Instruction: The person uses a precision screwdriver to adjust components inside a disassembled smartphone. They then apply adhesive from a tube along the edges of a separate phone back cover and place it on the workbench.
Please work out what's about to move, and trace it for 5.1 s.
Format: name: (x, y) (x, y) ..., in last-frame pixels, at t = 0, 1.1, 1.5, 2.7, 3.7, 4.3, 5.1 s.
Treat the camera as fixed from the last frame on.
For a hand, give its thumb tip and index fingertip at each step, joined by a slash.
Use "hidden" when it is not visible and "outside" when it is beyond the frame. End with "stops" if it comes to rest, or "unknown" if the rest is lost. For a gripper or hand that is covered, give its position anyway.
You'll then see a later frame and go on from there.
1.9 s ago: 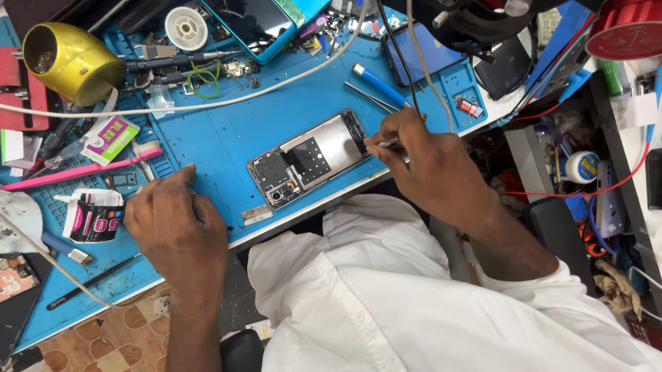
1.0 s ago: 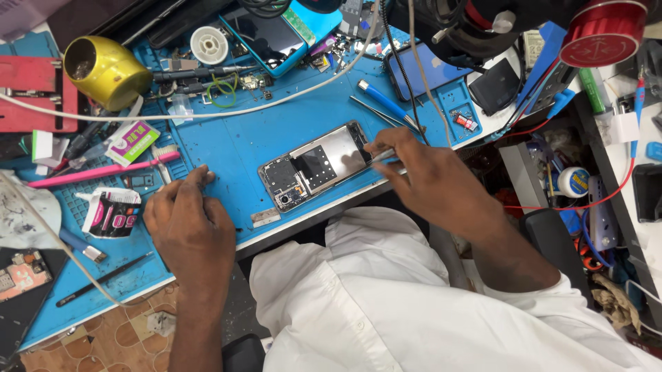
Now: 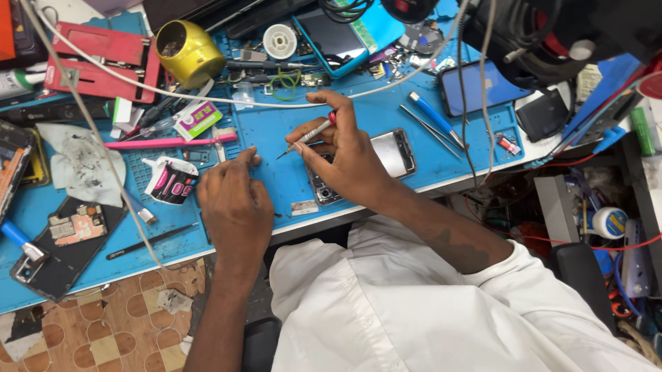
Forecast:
precision screwdriver with red cap: (312, 133) (457, 133) (463, 138) (438, 137) (439, 129) (432, 130) (280, 130)
left hand: (249, 180)/(249, 151) (273, 171)/(264, 153) (274, 169)/(261, 155) (272, 168)/(259, 152) (255, 176)/(242, 139) (253, 181)/(240, 143) (244, 184)/(224, 147)
right hand: (301, 148)/(313, 100) (425, 139)/(476, 108) (436, 144)/(479, 115) (429, 147)/(445, 128) (424, 135)/(449, 117) (413, 136)/(433, 112) (273, 143)/(274, 103)

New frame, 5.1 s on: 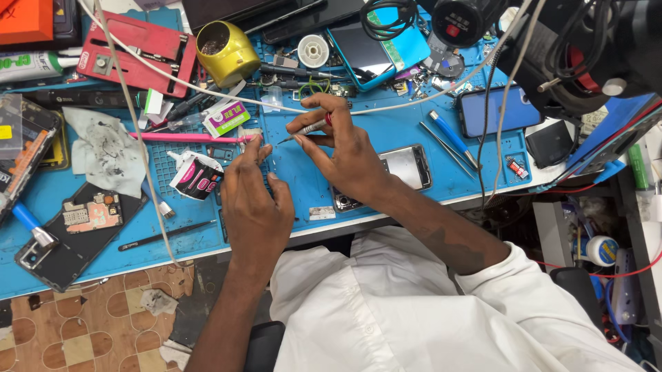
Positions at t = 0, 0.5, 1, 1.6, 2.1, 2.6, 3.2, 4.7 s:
precision screwdriver with red cap: (309, 128) (362, 138) (487, 179) (486, 180) (483, 182) (482, 183) (462, 170) (468, 161)
disassembled smartphone: (382, 177) (382, 177) (382, 177) (379, 167) (369, 172) (369, 174) (370, 172) (384, 174)
left hand: (268, 177)/(256, 139) (269, 176)/(257, 133) (296, 169)/(289, 141) (407, 190)/(420, 164) (402, 178)/(432, 160) (394, 174)/(425, 161) (393, 172)/(425, 158) (393, 205)/(397, 142)
right hand: (300, 140)/(308, 102) (347, 150)/(371, 110) (460, 182)/(514, 164) (457, 183)/(510, 164) (454, 185)/(505, 166) (453, 186)/(503, 170) (440, 173)/(465, 156) (453, 165)/(469, 151)

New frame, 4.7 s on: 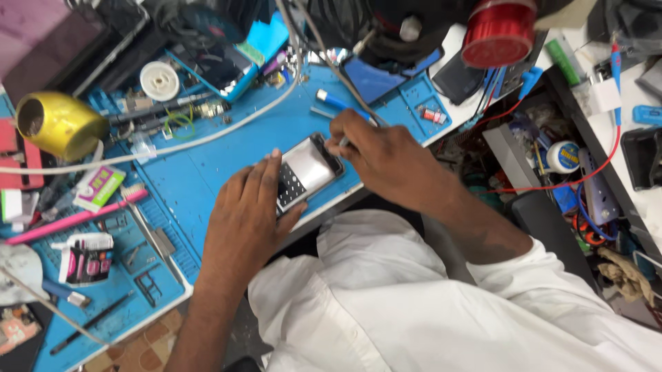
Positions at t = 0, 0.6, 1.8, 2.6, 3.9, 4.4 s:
precision screwdriver with red cap: (344, 143) (357, 115) (388, 249) (391, 224) (414, 236) (419, 239)
disassembled smartphone: (291, 179) (281, 164) (305, 255) (259, 255) (260, 288) (265, 289)
left hand: (303, 210)/(272, 152) (291, 186)/(273, 164) (281, 251)/(278, 233) (250, 265)/(255, 256) (301, 295)/(301, 299) (246, 262)/(300, 297)
right hand: (334, 152)/(340, 133) (356, 133)/(360, 90) (332, 278)/(324, 247) (344, 238)/(347, 234) (371, 243)/(384, 239) (377, 250)/(388, 241)

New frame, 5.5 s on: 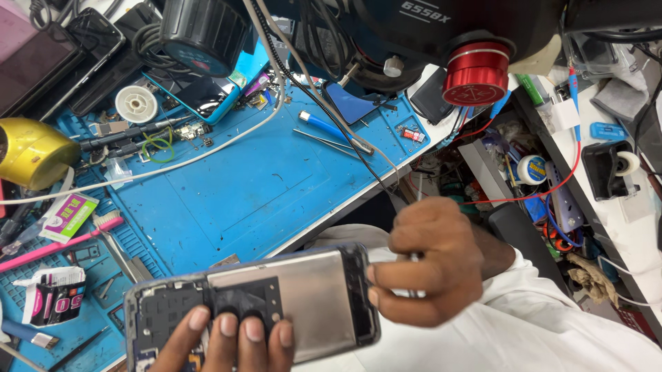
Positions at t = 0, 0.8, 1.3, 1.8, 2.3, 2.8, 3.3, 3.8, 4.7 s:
precision screwdriver with red cap: (416, 258) (407, 247) (407, 246) (361, 205) (368, 176) (329, 223) (329, 215) (330, 169) (215, 204)
disassembled smartphone: (253, 310) (257, 289) (265, 287) (270, 241) (274, 214) (275, 215) (276, 214) (270, 216) (270, 216)
left hand: (230, 284)/(282, 317) (251, 301)/(274, 298) (252, 298)/(276, 288) (278, 257)/(278, 239) (278, 232)/(279, 208) (287, 244)/(279, 212) (226, 265)/(206, 246) (229, 272)/(213, 247) (166, 294)/(134, 287)
right hand: (367, 274)/(374, 290) (366, 262)/(364, 253) (353, 267)/(358, 249) (352, 239)/(340, 182) (356, 197)/(351, 174) (323, 230)/(311, 212) (321, 219)/(313, 205) (330, 181)/(322, 160) (213, 222)/(200, 192)

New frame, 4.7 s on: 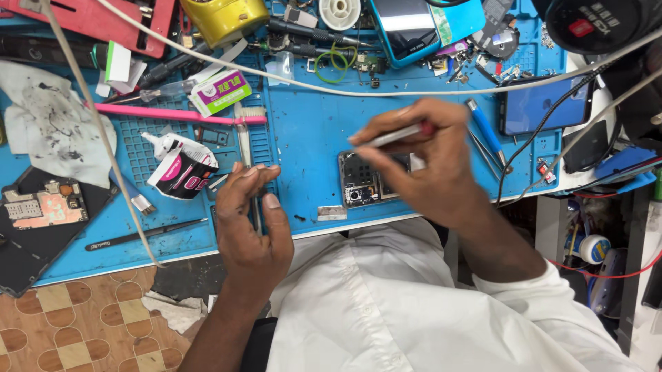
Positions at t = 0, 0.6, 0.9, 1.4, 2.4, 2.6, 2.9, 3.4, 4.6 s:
precision screwdriver with red cap: (396, 135) (333, 137) (347, 126) (358, 117) (446, 190) (427, 203) (415, 206) (419, 201) (412, 205)
left hand: (267, 196)/(254, 174) (272, 198)/(257, 181) (273, 195)/(256, 178) (294, 162)/(287, 138) (353, 208)/(353, 203) stops
right hand: (366, 151)/(402, 115) (316, 149)/(337, 124) (328, 140)/(356, 105) (339, 129)/(372, 93) (422, 200)/(473, 175) (403, 215)/(450, 194) (394, 215)/(435, 198) (396, 211)/(442, 193) (392, 216)/(436, 199)

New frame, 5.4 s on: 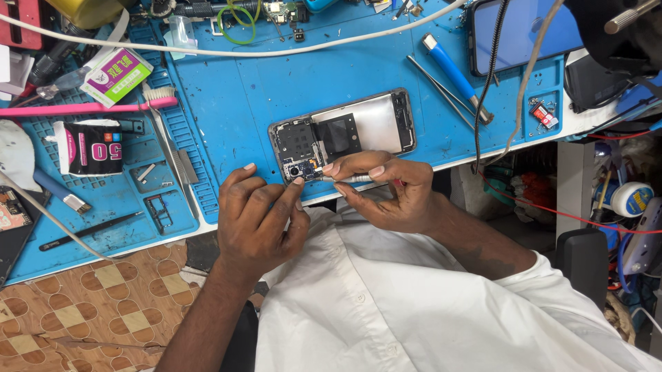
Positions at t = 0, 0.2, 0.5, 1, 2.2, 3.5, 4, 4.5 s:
left hand: (292, 199)/(300, 182) (293, 202)/(301, 183) (294, 204)/(303, 181) (297, 205)/(305, 183) (286, 199)/(297, 181) (298, 204)/(307, 185) (285, 205)/(297, 188) (274, 200)/(283, 195)
right hand: (343, 192)/(371, 170) (342, 191)/(369, 167) (347, 187)/(381, 164) (346, 187)/(382, 163) (344, 190)/(378, 169) (344, 189)/(376, 169) (344, 191)/(366, 174) (329, 203)/(329, 200)

